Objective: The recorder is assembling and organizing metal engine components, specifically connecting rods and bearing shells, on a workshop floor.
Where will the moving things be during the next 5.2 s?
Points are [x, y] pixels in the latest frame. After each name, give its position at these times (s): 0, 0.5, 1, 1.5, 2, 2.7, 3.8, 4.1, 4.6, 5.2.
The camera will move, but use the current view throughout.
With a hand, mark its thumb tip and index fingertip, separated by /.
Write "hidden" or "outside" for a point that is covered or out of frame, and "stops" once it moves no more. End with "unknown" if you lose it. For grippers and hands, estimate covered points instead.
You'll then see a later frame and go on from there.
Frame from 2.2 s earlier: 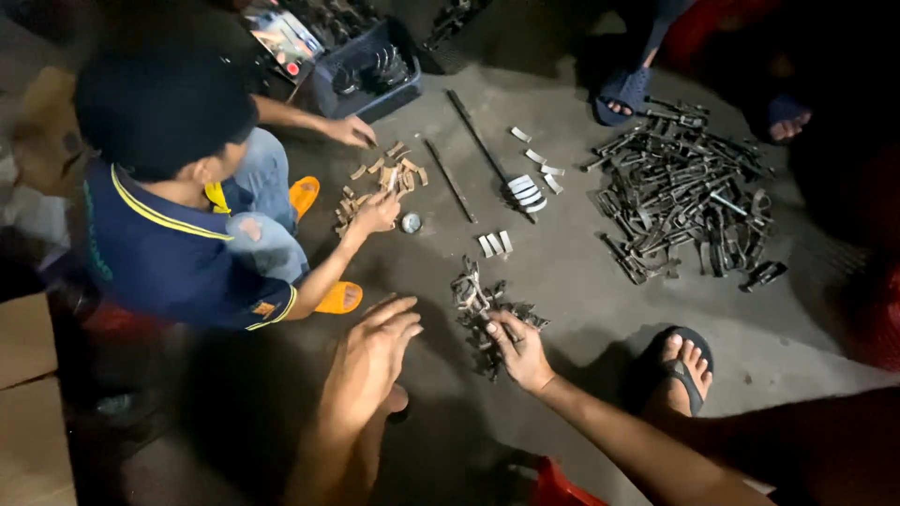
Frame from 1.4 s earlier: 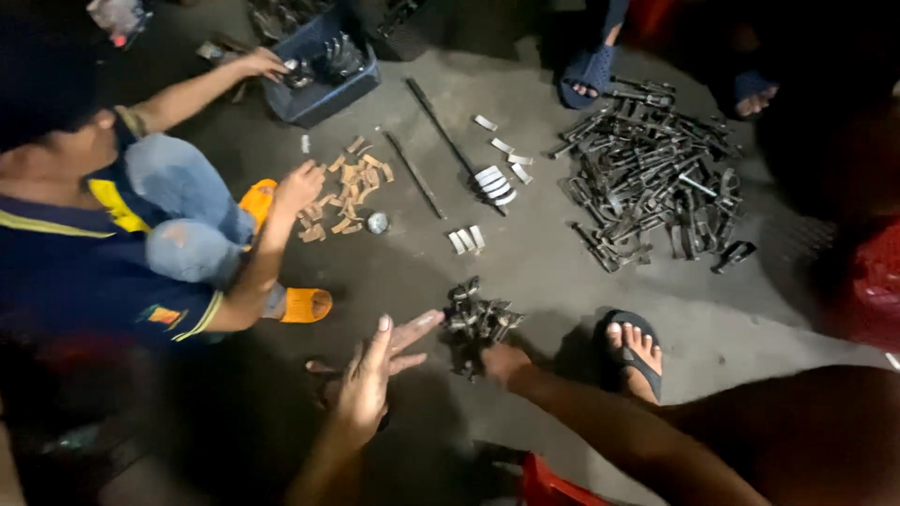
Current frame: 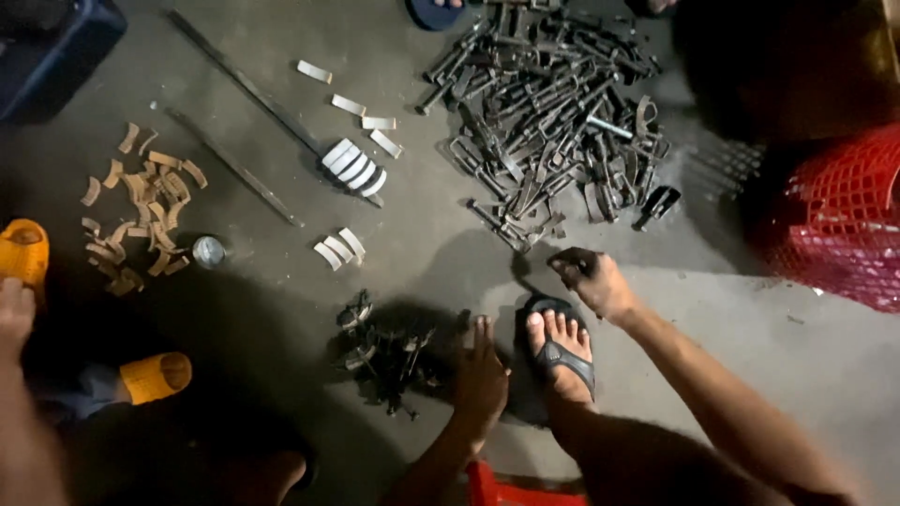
dark T-handle socket wrench: [574, 261] [544, 256] [491, 276] [404, 219] [389, 196] [477, 302] [510, 331] [520, 333] [534, 333] [524, 333]
dark metal screw clamp: [496, 225] [496, 225] [451, 289] [439, 305] [434, 304] [398, 284] [474, 228] [469, 176] [456, 175] [456, 175]
curved metal shoe with white coating: [374, 183] [374, 183] [374, 183] [374, 183] [355, 183] [433, 277] [480, 304] [488, 307] [498, 303] [488, 306]
left hand: [502, 367]/[490, 341] [468, 314]/[465, 308] [443, 297]/[456, 295] [428, 293]/[428, 298] [434, 302]/[424, 305] [380, 288]/[381, 284] [459, 224]/[458, 224] [500, 210]/[498, 198] [506, 200]/[511, 175] [525, 191]/[531, 152]
right hand: [557, 268]/[554, 264] [529, 270]/[529, 246] [476, 295]/[484, 287] [378, 226]/[370, 219] [352, 221]/[348, 195] [465, 263]/[468, 274] [505, 296]/[508, 318] [497, 299]/[503, 300] [514, 297]/[518, 304] [508, 298]/[506, 304]

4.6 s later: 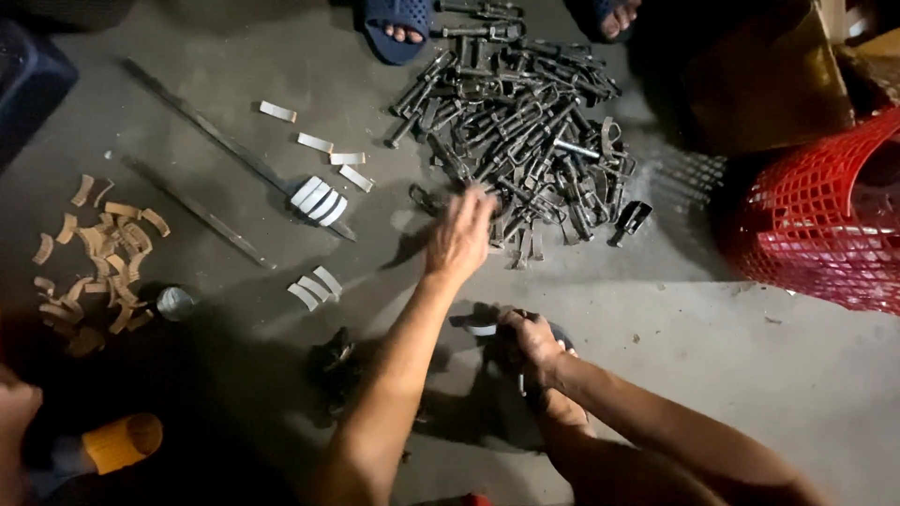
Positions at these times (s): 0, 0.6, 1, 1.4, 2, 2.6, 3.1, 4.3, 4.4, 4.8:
dark T-handle socket wrench: [519, 354] [510, 355] [512, 355] [517, 357] [513, 351] [528, 298] [469, 352] [448, 348] [434, 305] [359, 287]
curved metal shoe with white coating: [482, 329] [473, 335] [484, 335] [481, 340] [476, 348] [494, 291] [436, 335] [399, 327] [384, 327] [355, 332]
dark metal screw clamp: hidden hidden hidden hidden [456, 245] [406, 272] [373, 325] [366, 332] [364, 333] [365, 343]
left hand: [485, 223]/[490, 199] [504, 212]/[509, 174] [512, 247]/[510, 227] [537, 213]/[549, 165] [458, 262]/[433, 233] [403, 270]/[395, 264] [377, 324]/[369, 319] [377, 331]/[369, 331] [377, 334]/[369, 335] [382, 345]/[372, 343]
right hand: [498, 319]/[501, 325] [492, 321]/[490, 326] [496, 322]/[491, 331] [500, 322]/[498, 329] [499, 342]/[497, 343] [515, 276]/[517, 277] [458, 330]/[462, 333] [424, 311]/[433, 328] [409, 307]/[421, 311] [333, 302]/[336, 272]

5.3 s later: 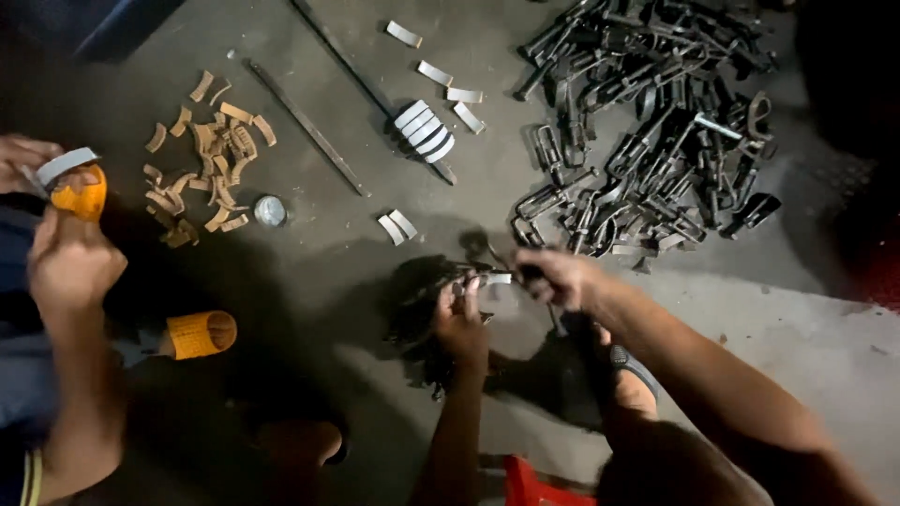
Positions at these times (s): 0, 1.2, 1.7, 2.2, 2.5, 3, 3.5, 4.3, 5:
dark T-handle socket wrench: [541, 288] [557, 286] [571, 236] [572, 317] [547, 271] [531, 278] [528, 280] [520, 279] [516, 280]
curved metal shoe with white coating: [465, 278] [482, 277] [490, 275] [489, 272] [491, 273] [487, 273] [481, 272] stops
curved tan lining with white coating: [496, 278] [490, 277] [494, 277] [490, 273] [491, 275] [488, 275] stops
left hand: [474, 287]/[463, 286] [481, 283]/[472, 282] [481, 281]/[471, 282] [479, 277]/[474, 276] [480, 277]/[475, 275] [484, 278]/[475, 278] [486, 281]/[480, 279] [490, 275]/[479, 279] [493, 280]/[481, 277]
right hand: [512, 259]/[518, 276] [527, 268]/[529, 287] [582, 235]/[581, 237] [542, 295]/[548, 302] [531, 281]/[538, 270] [528, 283]/[522, 267] [521, 284]/[519, 282] [517, 281]/[513, 271] [512, 290]/[512, 273]

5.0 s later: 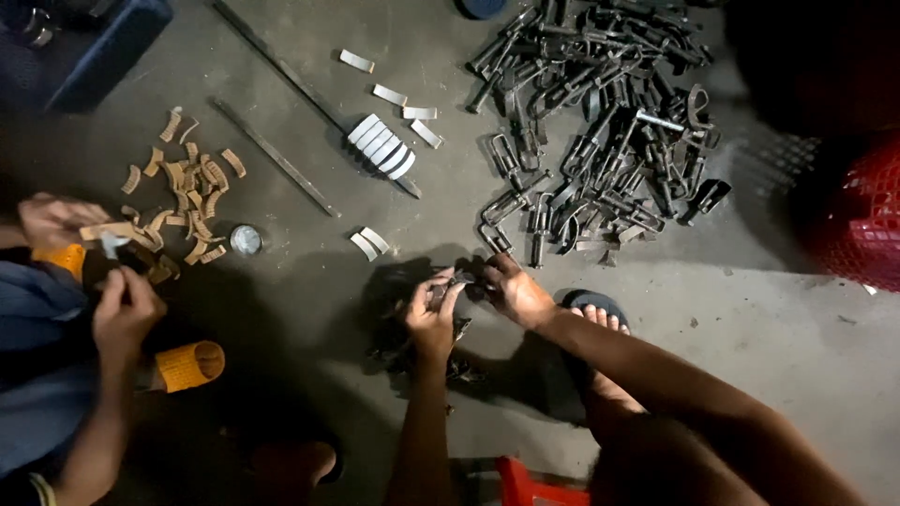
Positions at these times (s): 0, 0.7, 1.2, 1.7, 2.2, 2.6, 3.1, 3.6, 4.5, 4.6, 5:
dark T-handle socket wrench: [488, 284] [480, 287] [492, 285] [551, 301] [574, 302] [579, 302] [575, 301] [584, 321] stops
curved metal shoe with white coating: [450, 281] [451, 279] [454, 279] [478, 275] [537, 292] [546, 296] [545, 298] [514, 289] stops
dark metal screw clamp: [442, 291] [459, 287] [471, 284] [499, 288] [542, 306] [549, 309] [545, 309] [528, 301] stops
curved tan lining with white coating: [458, 280] [455, 280] [458, 279] [484, 271] [548, 290] [557, 294] [558, 296] [525, 287] stops
left hand: [462, 286]/[451, 285] [454, 305]/[449, 262] [464, 291]/[431, 271] [503, 289]/[479, 264] [544, 315]/[535, 276] [545, 325]/[552, 274] [553, 316]/[552, 278] [524, 307]/[519, 269] stops
right hand: [486, 294]/[484, 278] [464, 295]/[464, 281] [480, 290]/[486, 278] [538, 320]/[540, 308] [550, 311]/[550, 292] [554, 311]/[556, 299] [553, 309]/[553, 294] [573, 341]/[577, 312] [576, 334]/[581, 325] [575, 341]/[583, 320] [580, 332]/[584, 326]

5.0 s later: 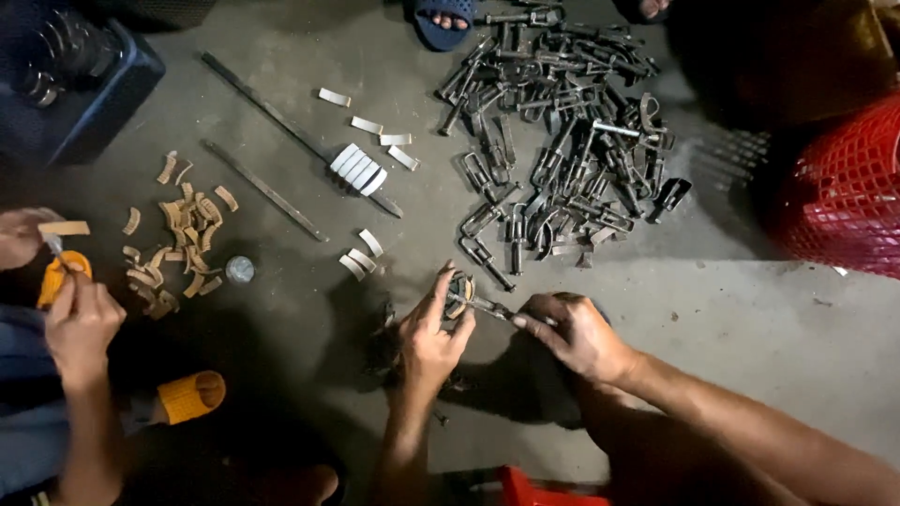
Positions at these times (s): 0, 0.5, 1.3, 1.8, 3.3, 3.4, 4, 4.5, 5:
dark T-handle socket wrench: [526, 319] [525, 321] [525, 324] [522, 327] [511, 330] [513, 327] [526, 331] [528, 323] [531, 334]
curved metal shoe with white coating: [458, 292] [459, 296] [463, 292] [463, 295] [466, 298] [467, 299] [476, 302] [478, 294] [460, 316]
dark metal screw clamp: [475, 302] [476, 305] [479, 302] [477, 305] [477, 307] [481, 307] [491, 312] [490, 301] [481, 323]
curved tan lining with white coating: [468, 291] [468, 293] [472, 291] [472, 295] [471, 301] [471, 303] [479, 309] [487, 296] [466, 316]
left hand: [469, 308]/[456, 272] [468, 310]/[456, 274] [471, 311]/[459, 269] [469, 313]/[464, 273] [470, 320]/[465, 277] [471, 320]/[461, 281] [466, 322]/[464, 310] [494, 337]/[460, 275] [495, 332]/[480, 311]
right hand: [523, 326]/[527, 321] [519, 335]/[527, 322] [520, 314]/[536, 340] [511, 343]/[518, 323] [512, 341]/[514, 334] [507, 343]/[512, 339] [518, 339]/[533, 356] [532, 354]/[544, 343] [535, 337]/[557, 340]

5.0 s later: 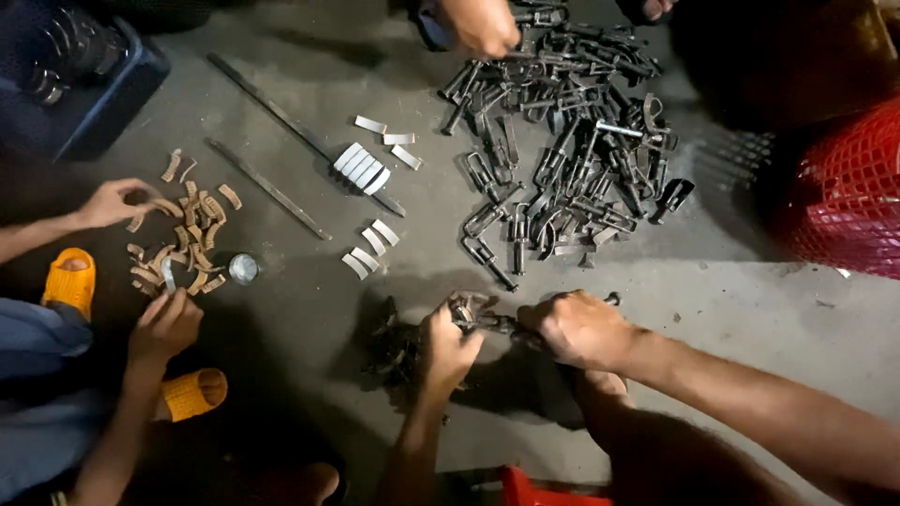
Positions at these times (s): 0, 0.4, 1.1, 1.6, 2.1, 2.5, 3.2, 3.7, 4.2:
dark T-handle socket wrench: [532, 332] [534, 308] [532, 301] [534, 313] [554, 318] [543, 339] [536, 343] [537, 305] [547, 312]
curved metal shoe with white coating: [461, 313] [451, 322] [470, 319] [469, 317] [479, 334] [492, 335] [479, 313] [468, 304] [482, 318]
dark metal screw clamp: [482, 320] [475, 321] [489, 318] [488, 320] [502, 332] [508, 339] [495, 323] [488, 307] [503, 318]
curved tan lining with white coating: [467, 313] [457, 319] hidden hidden [486, 332] [500, 335] [488, 314] [476, 304] hidden
left hand: [496, 329]/[481, 308] [479, 319]/[453, 278] [502, 331]/[486, 317] [508, 328]/[495, 313] [512, 327]/[497, 318] [493, 339]/[504, 323] [488, 338]/[494, 277] [491, 317]/[482, 281] [509, 334]/[497, 317]
right hand: [536, 334]/[557, 338] [522, 306]/[531, 305] [523, 296]/[540, 291] [527, 298]/[542, 297] [539, 289]/[539, 307] [538, 314]/[564, 309] [548, 332]/[563, 304] [544, 278]/[549, 303] [543, 287]/[553, 297]

